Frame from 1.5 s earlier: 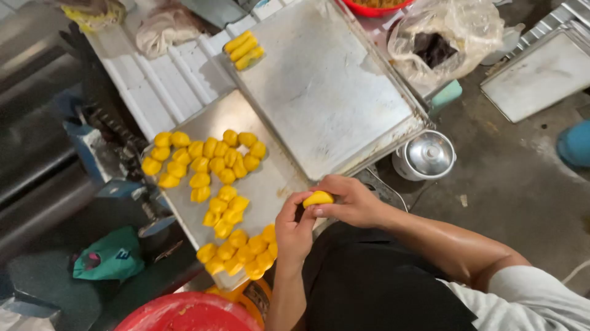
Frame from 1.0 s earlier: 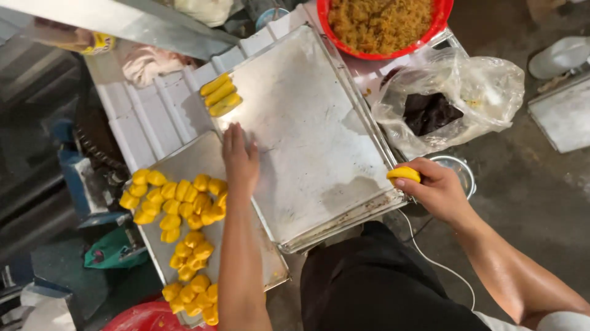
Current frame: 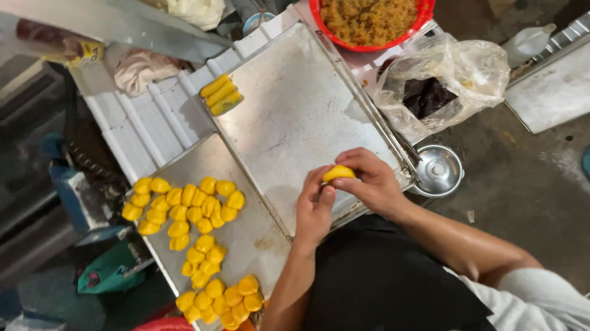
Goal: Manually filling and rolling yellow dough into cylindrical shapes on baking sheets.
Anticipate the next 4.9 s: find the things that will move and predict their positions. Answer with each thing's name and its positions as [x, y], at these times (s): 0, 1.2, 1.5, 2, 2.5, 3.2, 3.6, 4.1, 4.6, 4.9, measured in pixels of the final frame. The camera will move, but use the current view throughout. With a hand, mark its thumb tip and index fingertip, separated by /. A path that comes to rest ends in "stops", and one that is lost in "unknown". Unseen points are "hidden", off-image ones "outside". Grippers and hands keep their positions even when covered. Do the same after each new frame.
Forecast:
yellow dough piece: [338, 174] [318, 206] [317, 220] [312, 226] [323, 201] [313, 203] [313, 196] [307, 169] [303, 175] [293, 172]
small lump of dark filling: hidden hidden hidden hidden [370, 166] [322, 203] [312, 196] hidden hidden hidden
left hand: [332, 187]/[333, 167] [319, 214]/[316, 204] [316, 225]/[313, 213] [310, 231]/[305, 218] [318, 202]/[310, 190] [312, 210]/[306, 189] [321, 223]/[301, 182] [302, 171]/[310, 164] [306, 136]/[275, 120] [284, 135]/[269, 126]
right hand: [335, 184]/[337, 167] [435, 110]/[444, 95] [434, 100]/[433, 95] [449, 103]/[447, 96] [375, 172]/[377, 152] [325, 206]/[317, 184] [343, 206]/[330, 164] [331, 192]/[330, 171] [334, 174]/[333, 161] [336, 172]/[333, 162]

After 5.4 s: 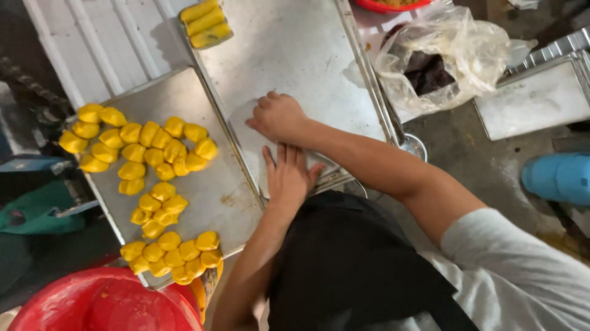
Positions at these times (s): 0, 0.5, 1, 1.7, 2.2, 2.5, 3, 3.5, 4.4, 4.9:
yellow dough piece: [280, 130] [275, 128] [285, 129] [285, 126] [287, 137] [289, 145] [292, 160] [284, 114] [296, 131] [302, 127]
left hand: [324, 169]/[302, 142] [317, 165]/[293, 138] [299, 168]/[295, 153] [274, 140]/[279, 125] [281, 142]/[276, 131] [286, 155]/[283, 139] [296, 167]/[286, 139] [286, 73]/[265, 49] [320, 136]/[293, 108] [327, 149]/[305, 117]
right hand: [246, 118]/[261, 115] [239, 93]/[237, 81] [305, 169]/[301, 161] [296, 127]/[285, 120] [284, 139]/[283, 119] [290, 155]/[291, 137] [322, 106]/[326, 96] [332, 95]/[339, 85] [345, 97]/[342, 95] [344, 99]/[342, 92]

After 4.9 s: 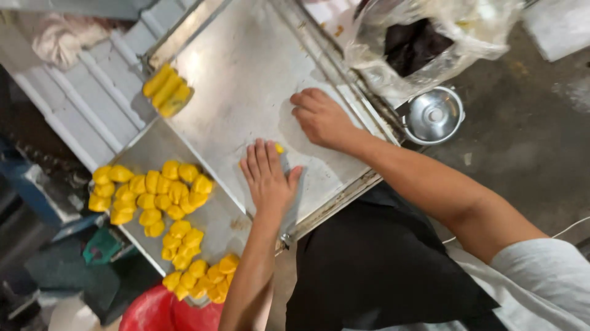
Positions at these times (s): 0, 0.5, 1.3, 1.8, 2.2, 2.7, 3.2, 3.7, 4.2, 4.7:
yellow dough piece: [272, 151] [272, 146] [247, 167] stops
metal tray of yellow dough balls: [180, 207] [180, 207] [180, 207] [180, 207] [180, 207] [209, 234] [201, 304] outside outside outside
left hand: [302, 167]/[269, 143] [294, 168]/[265, 147] [317, 284]/[303, 277] [249, 314]/[244, 299] [218, 290]/[204, 281] [234, 292]/[222, 275] outside outside outside [223, 292]/[216, 274]
right hand: [300, 118]/[295, 112] [314, 92]/[309, 87] [313, 140]/[303, 132] [306, 314]/[295, 296] [320, 299]/[309, 278] [331, 266]/[315, 253] [375, 197]/[370, 193] [356, 201]/[353, 195] [365, 214]/[361, 205] [375, 203]/[370, 191]

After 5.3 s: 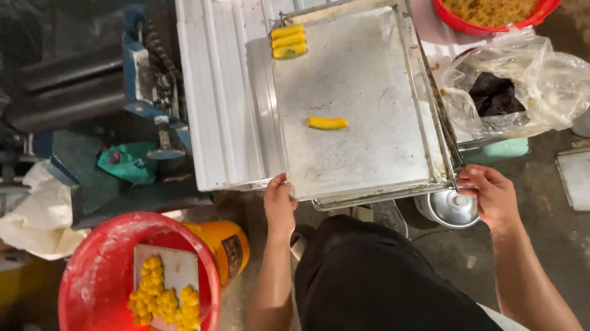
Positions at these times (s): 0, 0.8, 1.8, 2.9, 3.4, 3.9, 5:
yellow dough piece: [327, 123] [200, 173] [201, 176] [201, 176] [201, 176] [201, 176] [362, 90]
metal baking sheet with yellow rolls: [348, 106] [217, 149] [227, 148] stops
stained metal baking sheet: hidden [379, 111] [344, 113] [363, 124] [347, 116] [368, 99] [368, 99]
left hand: [287, 187]/[288, 175] [174, 236]/[162, 227] [278, 230]/[272, 220] [332, 239]/[321, 229] [346, 199]/[353, 199] [266, 199]/[270, 189] [378, 62]/[361, 42]
right hand: [473, 172]/[468, 169] [447, 176]/[427, 173] [386, 200]/[371, 201] [401, 59]/[408, 30] unknown

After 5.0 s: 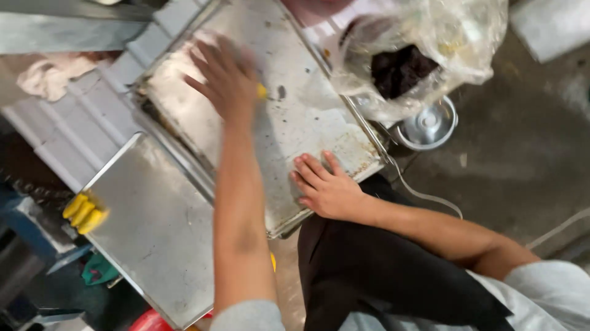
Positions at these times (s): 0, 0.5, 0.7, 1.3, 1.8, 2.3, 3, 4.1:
yellow dough piece: [260, 91] [262, 80] [279, 134] [271, 144] [267, 155] [268, 159] [216, 181] [121, 208]
left hand: [256, 60]/[222, 42] [262, 55]/[244, 35] [295, 136]/[278, 114] [277, 166]/[272, 144] [250, 175]/[247, 156] [252, 175]/[249, 155] [210, 198]/[202, 187] [121, 218]/[108, 213]
right hand: [302, 198]/[295, 174] [307, 191]/[300, 166] [309, 192]/[303, 169] [309, 191]/[306, 176] [286, 166]/[283, 150] [286, 163]/[285, 152] [225, 187]/[215, 178] [125, 207]/[116, 210]

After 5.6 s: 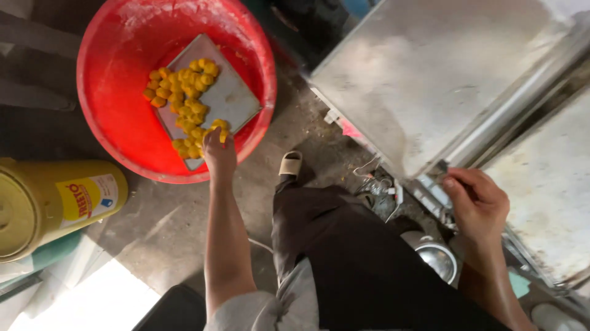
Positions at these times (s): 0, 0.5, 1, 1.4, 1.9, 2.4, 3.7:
yellow dough piece: [219, 131] [275, 131] [371, 131] [570, 265] outside [560, 251] outside
left hand: [230, 138]/[223, 127] [249, 131]/[245, 130] [357, 132]/[379, 111] [570, 245]/[555, 251] outside [569, 246]/[569, 237] [551, 209]/outside
right hand: [448, 184]/[450, 175] [387, 179]/[393, 171] [414, 196]/[448, 171] [563, 288]/[567, 274] outside outside [578, 223]/outside

